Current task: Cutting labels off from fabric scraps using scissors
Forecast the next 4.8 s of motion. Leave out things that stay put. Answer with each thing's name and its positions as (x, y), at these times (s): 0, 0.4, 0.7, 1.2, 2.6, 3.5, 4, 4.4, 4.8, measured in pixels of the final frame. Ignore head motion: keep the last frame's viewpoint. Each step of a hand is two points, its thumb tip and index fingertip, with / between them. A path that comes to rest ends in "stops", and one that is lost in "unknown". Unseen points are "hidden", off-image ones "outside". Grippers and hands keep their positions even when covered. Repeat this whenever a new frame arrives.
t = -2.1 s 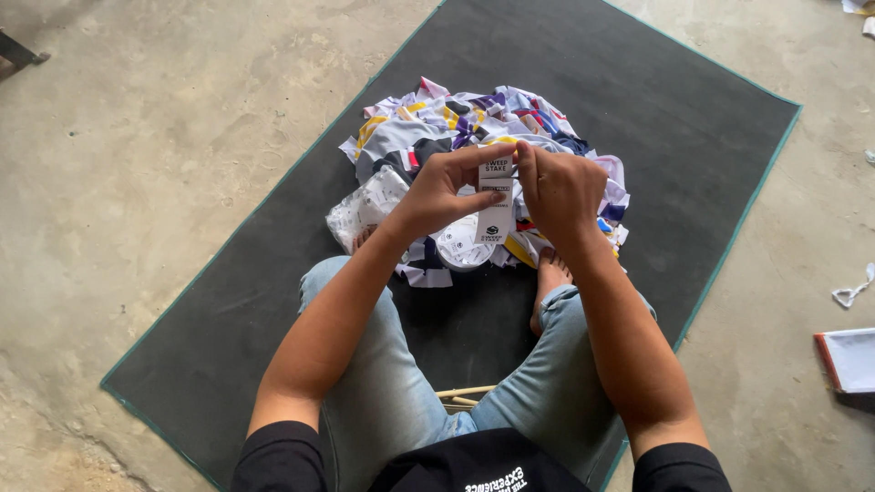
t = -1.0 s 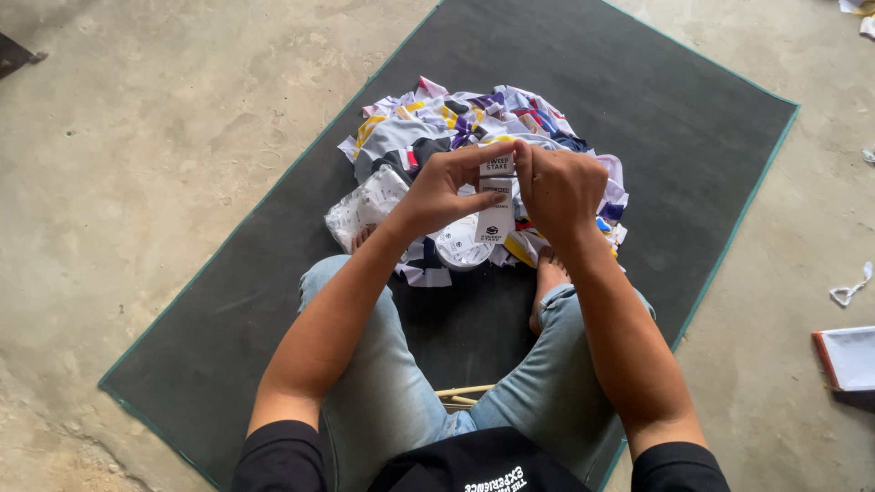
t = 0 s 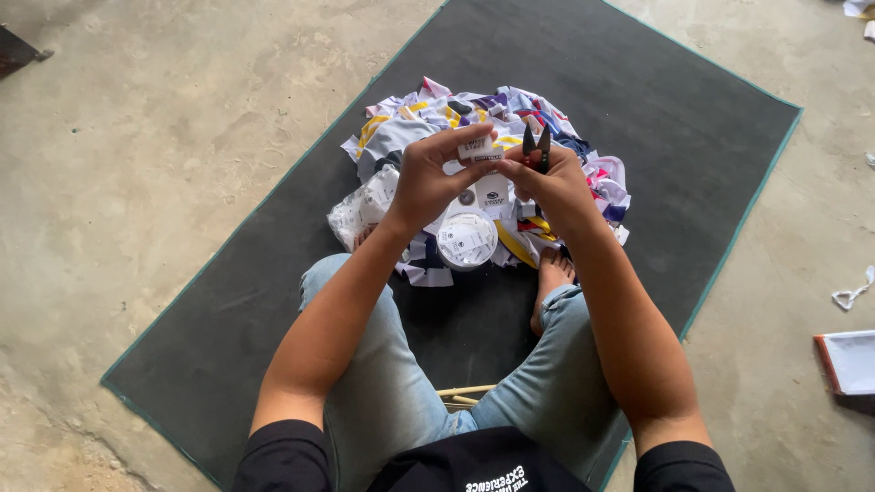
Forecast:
black thread snips: (536, 150) (548, 141) (547, 141) (542, 145) (526, 147) (490, 217) (514, 98) (525, 121) (535, 116)
white printed label: (489, 180) (501, 172) (500, 164) (500, 165) (517, 183) hidden hidden hidden hidden
small white label offcut: (474, 145) (461, 150) (455, 142) (460, 145) (465, 137) hidden hidden hidden hidden
left hand: (493, 167)/(492, 118) (477, 160)/(483, 130) (473, 149)/(478, 121) (484, 156)/(484, 122) (485, 147)/(489, 143) (459, 214)/(452, 207) (468, 176)/(467, 132) (505, 179)/(495, 113) (513, 183)/(507, 116)
right hand: (503, 167)/(501, 162) (513, 154)/(510, 153) (513, 155)/(511, 155) (512, 157)/(510, 156) (516, 163)/(523, 164) (481, 223)/(485, 222) (491, 110)/(497, 111) (496, 133)/(496, 130) (498, 142)/(501, 133)

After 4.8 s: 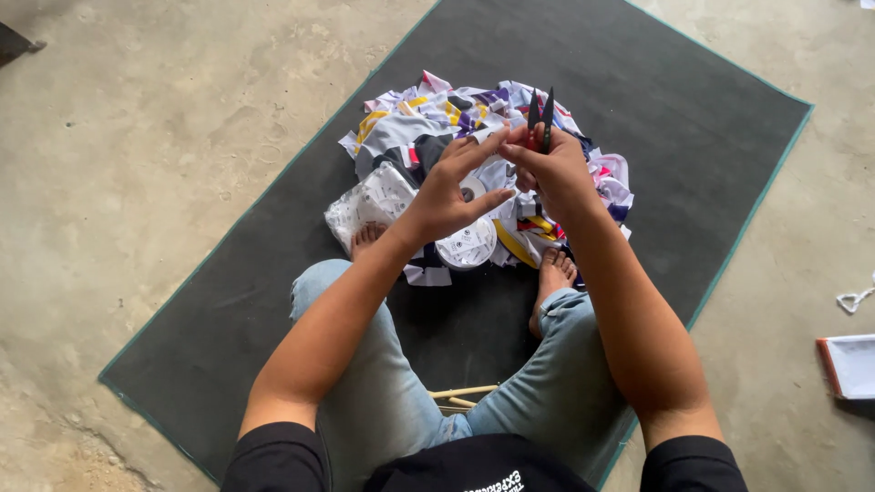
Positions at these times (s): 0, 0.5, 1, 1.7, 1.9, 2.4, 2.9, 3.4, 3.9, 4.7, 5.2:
black thread snips: (540, 120) (511, 150) (516, 146) (540, 168) (547, 175) (515, 174) (510, 175) stops
white printed label: (492, 142) (461, 149) (455, 137) (476, 171) (477, 183) (483, 193) (489, 196) stops
left hand: (517, 192)/(512, 123) (462, 135)/(452, 91) (462, 148)/(454, 98) (481, 175)/(484, 121) (486, 181)/(491, 124) (493, 193)/(499, 135) (498, 198)/(507, 142) stops
right hand: (502, 147)/(505, 137) (485, 185)/(486, 166) (499, 165)/(505, 164) (527, 181)/(536, 162) (542, 182)/(542, 171) (518, 177)/(514, 165) (519, 181)/(522, 177) stops

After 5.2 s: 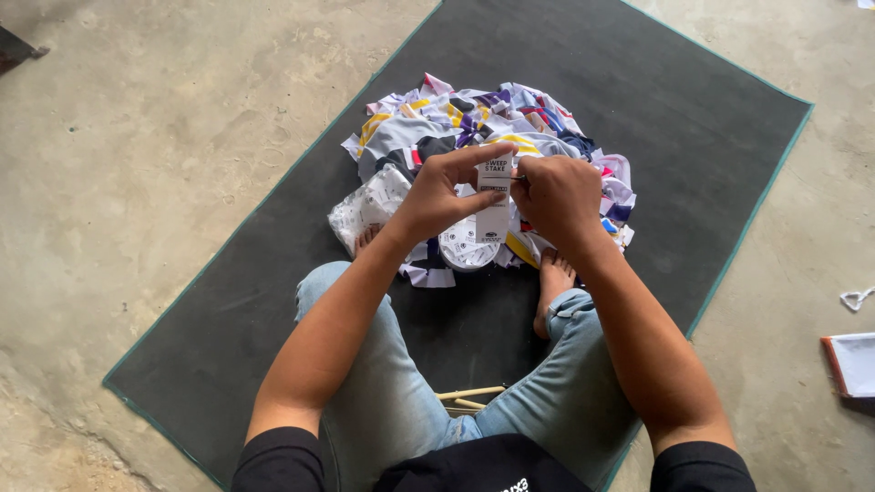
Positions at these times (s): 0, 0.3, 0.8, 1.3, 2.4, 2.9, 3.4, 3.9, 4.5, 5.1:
black thread snips: (514, 178) (513, 178) (514, 179) (513, 179) (512, 179) (513, 177) (517, 172) (539, 150) stops
left hand: (504, 195)/(513, 136) (503, 197)/(512, 138) (504, 197)/(510, 138) (503, 197)/(512, 140) (504, 198)/(511, 140) (505, 198)/(510, 139) (501, 193)/(504, 130) (500, 185)/(500, 120) (501, 185)/(507, 134) (494, 179)/(502, 136)
right hand: (518, 182)/(526, 175) (517, 180)/(526, 175) (516, 180)/(527, 177) (513, 178)/(526, 179) (507, 177)/(529, 185) (510, 174)/(525, 179) (518, 176)/(530, 179) (509, 163)/(513, 171) (506, 174)/(507, 172) (512, 168)/(510, 169)

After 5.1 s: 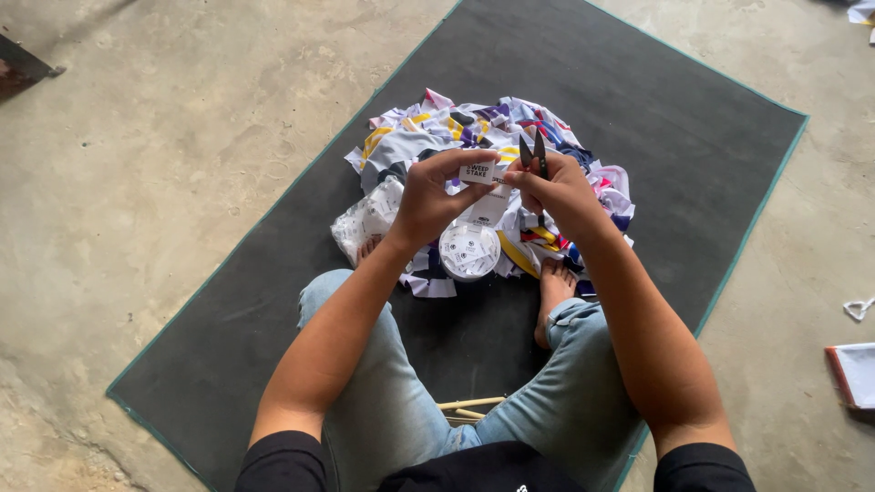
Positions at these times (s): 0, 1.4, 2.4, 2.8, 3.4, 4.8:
black thread snips: (533, 159) (538, 152) (533, 161) (530, 163) (545, 146) (466, 253)
left hand: (490, 188)/(497, 146) (491, 191)/(497, 151) (489, 182)/(493, 151) (492, 186)/(496, 155) (486, 178)/(490, 158) (424, 149)/(401, 108)
right hand: (508, 177)/(506, 179) (514, 173)/(511, 174) (508, 178)/(507, 177) (505, 183)/(505, 182) (523, 163)/(523, 166) (466, 261)/(471, 245)

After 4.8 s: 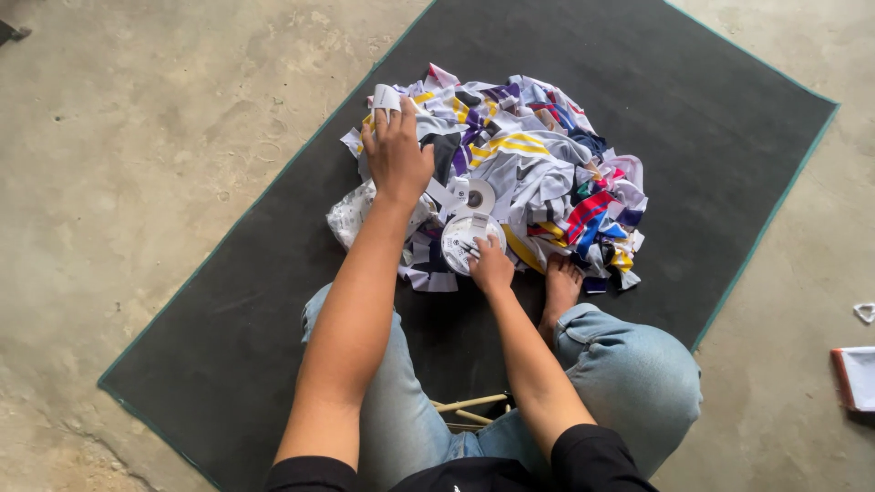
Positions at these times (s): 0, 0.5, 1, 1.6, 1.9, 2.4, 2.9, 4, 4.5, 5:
black thread snips: (470, 249) (462, 253) (464, 253) (514, 136) (543, 122) (552, 181) (565, 173) (562, 178) (566, 179) (550, 169)
white printed label: hidden hidden hidden hidden (495, 159) (493, 181) (504, 209) (503, 220) (501, 218) (489, 205)
left hand: (429, 146)/(404, 100) (433, 149)/(409, 106) (438, 152)/(420, 114) (476, 166)/(475, 120) (510, 203)/(503, 139) (488, 183)/(482, 140) (507, 216)/(508, 159) (506, 213)/(514, 163) (505, 213)/(515, 165) (492, 193)/(496, 153)
right hand: (470, 257)/(475, 241) (470, 266)/(470, 237) (470, 266)/(470, 236) (488, 132)/(484, 134) (499, 143)/(501, 138) (511, 208)/(513, 199) (522, 191)/(519, 181) (520, 201)/(520, 192) (521, 198)/(521, 186) (533, 187)/(543, 173)

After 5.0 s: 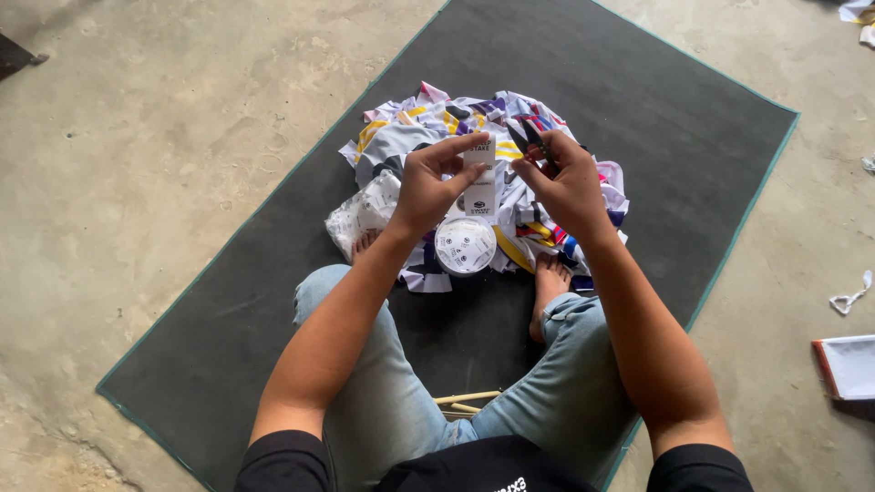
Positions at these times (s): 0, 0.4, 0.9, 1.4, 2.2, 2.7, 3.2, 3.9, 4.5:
black thread snips: (533, 146) (532, 152) (527, 164) (520, 167) (513, 173) stops
white printed label: (480, 178) (477, 172) (479, 177) (485, 182) (487, 189) (487, 191) stops
left hand: (482, 167)/(485, 129) (482, 164)/(481, 124) (484, 175)/(487, 130) (490, 185)/(495, 136) (494, 192)/(503, 140) stops
right hand: (519, 162)/(528, 151) (522, 163)/(526, 159) (526, 151)/(518, 178) (515, 186)/(513, 177) (514, 188)/(519, 186) stops

